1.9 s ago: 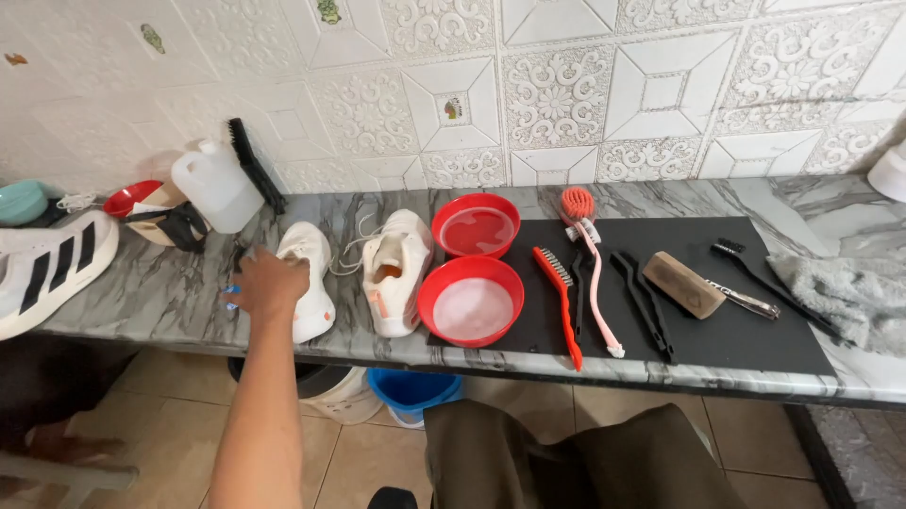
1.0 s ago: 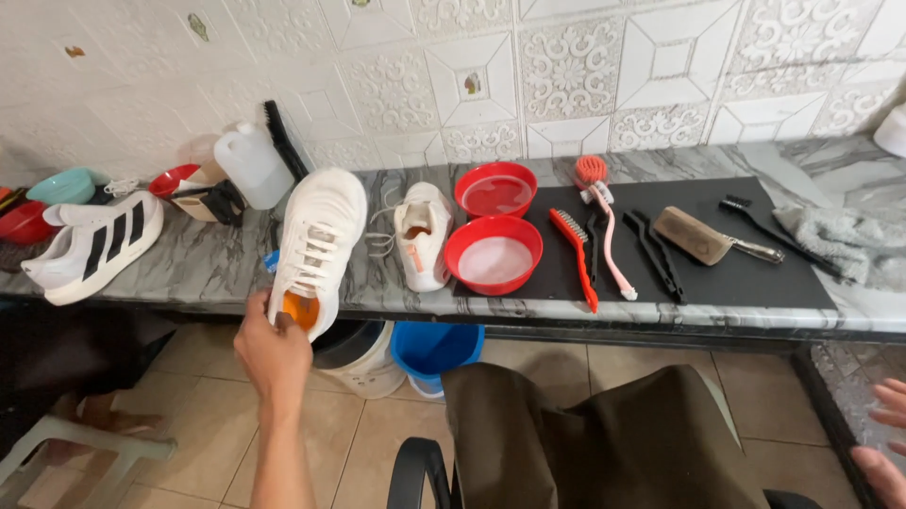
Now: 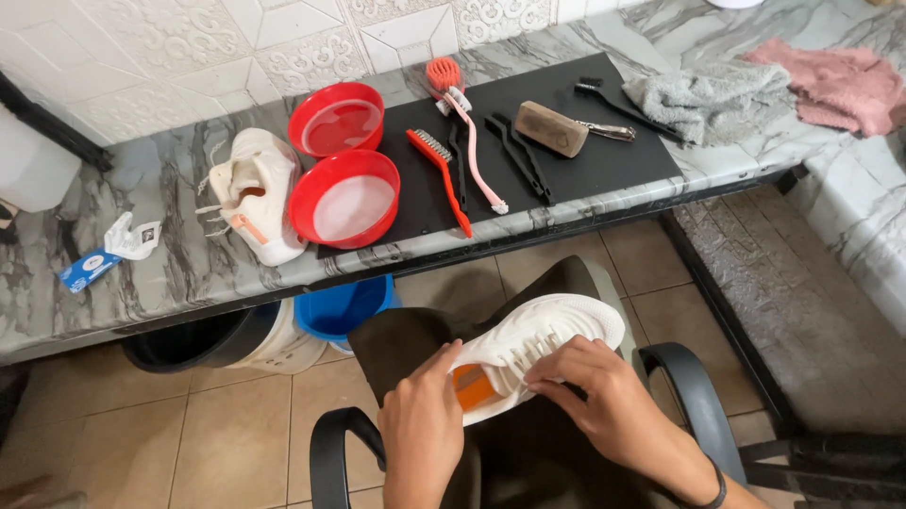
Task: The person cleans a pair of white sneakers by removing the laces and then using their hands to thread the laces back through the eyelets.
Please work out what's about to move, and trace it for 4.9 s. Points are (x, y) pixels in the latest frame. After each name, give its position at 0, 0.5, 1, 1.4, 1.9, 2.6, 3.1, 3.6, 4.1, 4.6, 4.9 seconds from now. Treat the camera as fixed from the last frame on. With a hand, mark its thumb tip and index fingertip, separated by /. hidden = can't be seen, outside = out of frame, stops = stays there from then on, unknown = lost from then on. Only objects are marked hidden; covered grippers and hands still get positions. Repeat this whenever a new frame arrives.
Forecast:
white sneaker with orange insole: (527, 351) (574, 376) (572, 389) (576, 394) (577, 395) (572, 398) (578, 396) (579, 388) (573, 379) (565, 385) (566, 386)
white elastic lace strip: hidden (563, 380) (572, 382) (574, 389) (576, 384) (575, 376) (553, 348) (564, 337) (545, 339) (552, 371) (556, 369)
left hand: (444, 377)/(459, 344) (550, 389)/(550, 392) (567, 389)/(567, 395) (565, 395)/(564, 405) (564, 398)/(562, 404) (559, 413)/(542, 404) (561, 410)/(551, 401) (563, 410)/(549, 406) (551, 400)/(550, 390) (541, 393)/(546, 388) (555, 393)/(549, 392)
right hand: (533, 386)/(531, 384) (578, 383)/(575, 385) (582, 380)/(577, 384) (585, 378)/(579, 386) (593, 373)/(589, 380) (592, 363)/(587, 372) (552, 367)/(538, 319) (555, 344)/(560, 325) (565, 365)/(538, 368) (565, 375)/(541, 377) (563, 369)/(558, 380)

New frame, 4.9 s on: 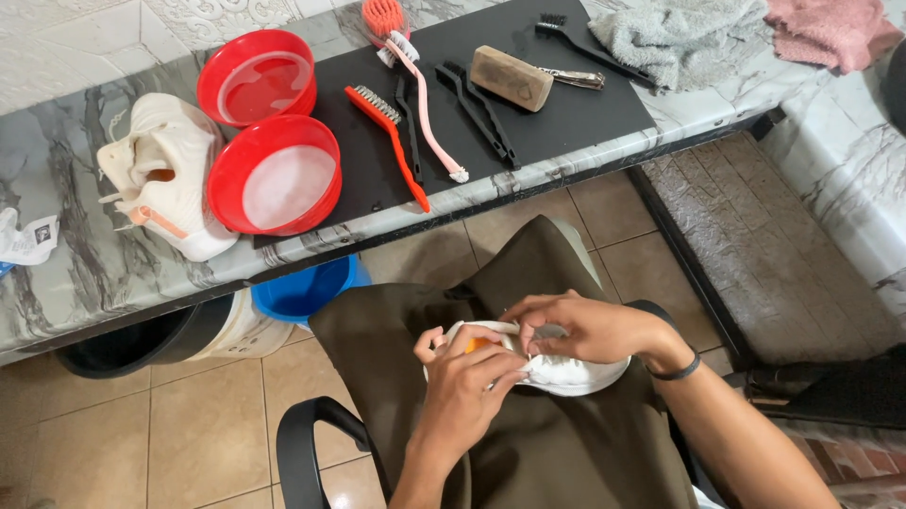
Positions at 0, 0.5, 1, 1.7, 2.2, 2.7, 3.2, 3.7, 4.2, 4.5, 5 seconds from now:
white sneaker with orange insole: (538, 363) (537, 367) (545, 373) (547, 390) (533, 358) (515, 368) (449, 341) (430, 341) (474, 296) (531, 275) (516, 311)
white elastic lace strip: (527, 349) (521, 325) (524, 336) (526, 353) (538, 317) (470, 239) (12, 159) (97, 186) stops
left hand: (527, 371)/(521, 371) (530, 372)/(523, 375) (525, 383)/(520, 385) (531, 400)/(518, 399) (524, 393)/(512, 401) (502, 378)/(484, 381) (440, 357)/(434, 349) (419, 352)/(398, 354) (456, 388)/(471, 396) (546, 368)/(556, 387) (490, 346)/(482, 342)
right hand: (534, 345)/(529, 357) (524, 309)/(524, 319) (527, 332)/(519, 334) (525, 352)/(520, 352) (539, 302)/(544, 314) (459, 242)/(456, 240) (16, 166)/outside (155, 201)/(129, 175) (601, 312)/(574, 308) (590, 336)/(586, 276) (560, 352)/(567, 349)

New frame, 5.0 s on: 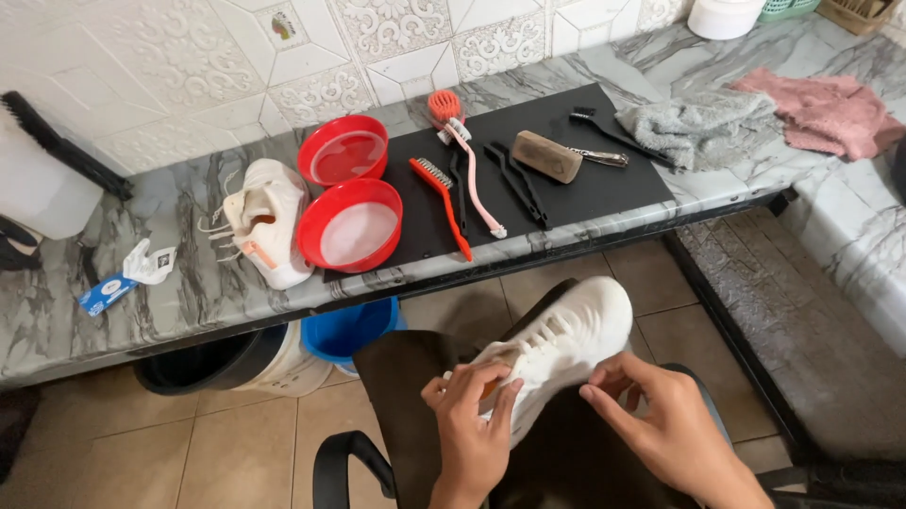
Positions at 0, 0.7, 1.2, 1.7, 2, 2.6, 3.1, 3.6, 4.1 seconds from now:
white sneaker with orange insole: (545, 351) (558, 398) (571, 420) stops
white elastic lace strip: hidden (560, 382) (567, 399) (571, 402) (567, 403) (563, 398) (568, 399) (571, 386) (560, 374)
left hand: (520, 381)/(512, 378) (541, 399)/(547, 394) (570, 408)/(565, 405) (568, 408)/(567, 414) (560, 409)/(566, 413) (558, 404)/(559, 409) (559, 406)/(559, 409) (561, 410)/(559, 410) (560, 423)/(554, 407)
right hand: (586, 394)/(593, 392) (572, 383)/(569, 388) (577, 390)/(577, 402) (574, 392)/(574, 407) (569, 407)/(568, 403) (570, 399)/(567, 395) (577, 396)/(577, 398) (583, 381)/(583, 387) (579, 370)/(581, 365)

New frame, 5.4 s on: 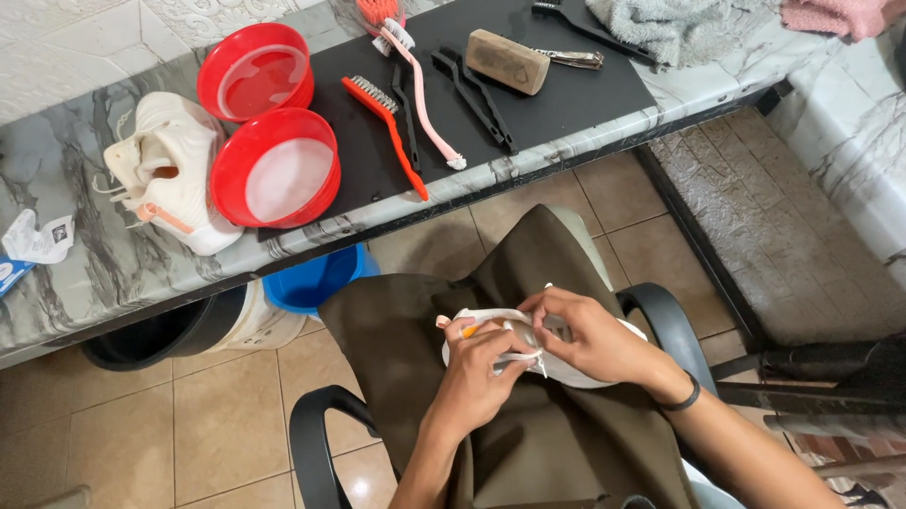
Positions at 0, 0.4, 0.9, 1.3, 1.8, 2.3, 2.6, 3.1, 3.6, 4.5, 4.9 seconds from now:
white sneaker with orange insole: (544, 351) (544, 353) (552, 357) (559, 354) (556, 356) (559, 358) (558, 351) (526, 338) (482, 325) (549, 284) (502, 310)
white elastic lace strip: (539, 356) (543, 326) (545, 336) (555, 297) (549, 292) (554, 295) (503, 278) (98, 165) (94, 172) stops
left hand: (533, 360)/(527, 359) (536, 368)/(538, 369) (538, 372)/(538, 369) (536, 377)/(535, 373) (538, 377)/(536, 374) (537, 377)/(536, 371) (533, 366)/(526, 360) (516, 349)/(515, 338) (460, 334)/(453, 318) (546, 403)/(546, 389) (442, 346)/(441, 302)
right hand: (533, 331)/(540, 335) (541, 303)/(544, 312) (547, 331)/(534, 326) (568, 277)/(566, 281) (546, 327)/(535, 328) (566, 283)/(563, 292) (503, 273)/(502, 278) (73, 192)/(59, 206) (145, 196)/(117, 151) (564, 304)/(552, 256) (539, 335)/(547, 260)

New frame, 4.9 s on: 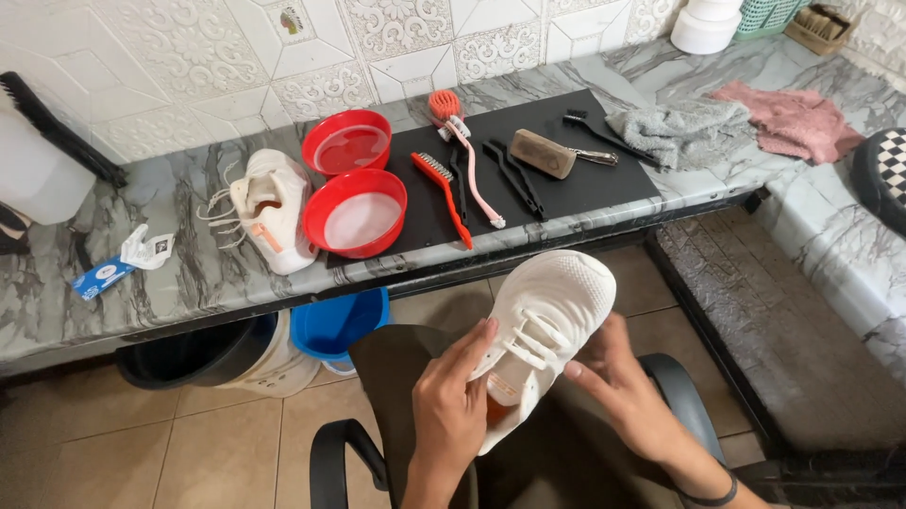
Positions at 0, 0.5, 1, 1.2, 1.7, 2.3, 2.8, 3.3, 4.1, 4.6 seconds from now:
white sneaker with orange insole: (538, 339) (545, 353) (547, 387) (552, 386) (558, 391) (558, 397) (554, 395) (556, 396) (558, 399) (565, 392)
white elastic lace strip: hidden (544, 357) (555, 378) (559, 376) (563, 389) (563, 395) (559, 391) (565, 398) (567, 402) (581, 402)
left hand: (483, 367)/(491, 323) (505, 377)/(514, 333) (521, 384)/(531, 356) (540, 384)/(539, 358) (557, 391)/(558, 384) (558, 399)/(560, 401) (553, 395)/(553, 394) (561, 401)/(557, 398) (562, 406)/(561, 404) (588, 411)/(570, 413)
right hand: (570, 363)/(577, 306) (565, 372)/(562, 364) (572, 383)/(571, 385) (573, 378)/(577, 385) (565, 384)/(568, 390) (572, 383)/(574, 394) (569, 395)/(570, 395) (576, 393)/(579, 403) (571, 398)/(588, 402) (591, 401)/(594, 403)

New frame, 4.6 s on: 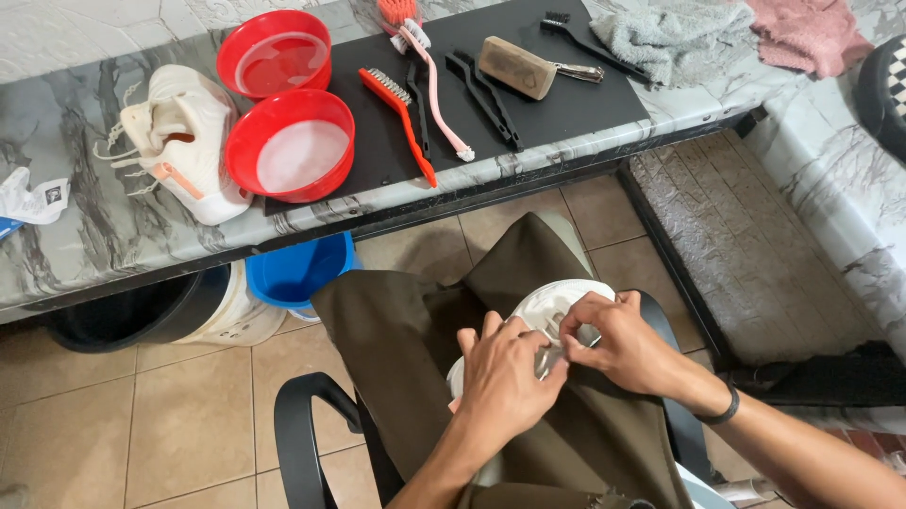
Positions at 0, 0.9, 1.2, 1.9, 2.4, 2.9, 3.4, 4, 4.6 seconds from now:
white sneaker with orange insole: (538, 336) (541, 333) (541, 338) (538, 340) (541, 345) (541, 337) (534, 345) (533, 351) (552, 303)
white elastic lace strip: (555, 346) (555, 332) (557, 338) (550, 345) (542, 305) (566, 278) (523, 300) (527, 299) (529, 275)
left hand: (563, 357)/(544, 358) (556, 344)/(550, 354) (561, 350)/(556, 361) (544, 373)/(530, 350) (525, 364)/(538, 358) (526, 365)/(536, 359) (520, 353)/(528, 333) (527, 355)/(534, 337) (545, 339)/(544, 310)
right hand: (564, 344)/(568, 346) (568, 334)/(567, 338) (573, 317)/(572, 322) (554, 366)/(562, 355) (537, 320)/(535, 321) (565, 271)/(565, 285) (563, 332)/(554, 307) (543, 350)/(561, 326) (562, 323)/(566, 318)

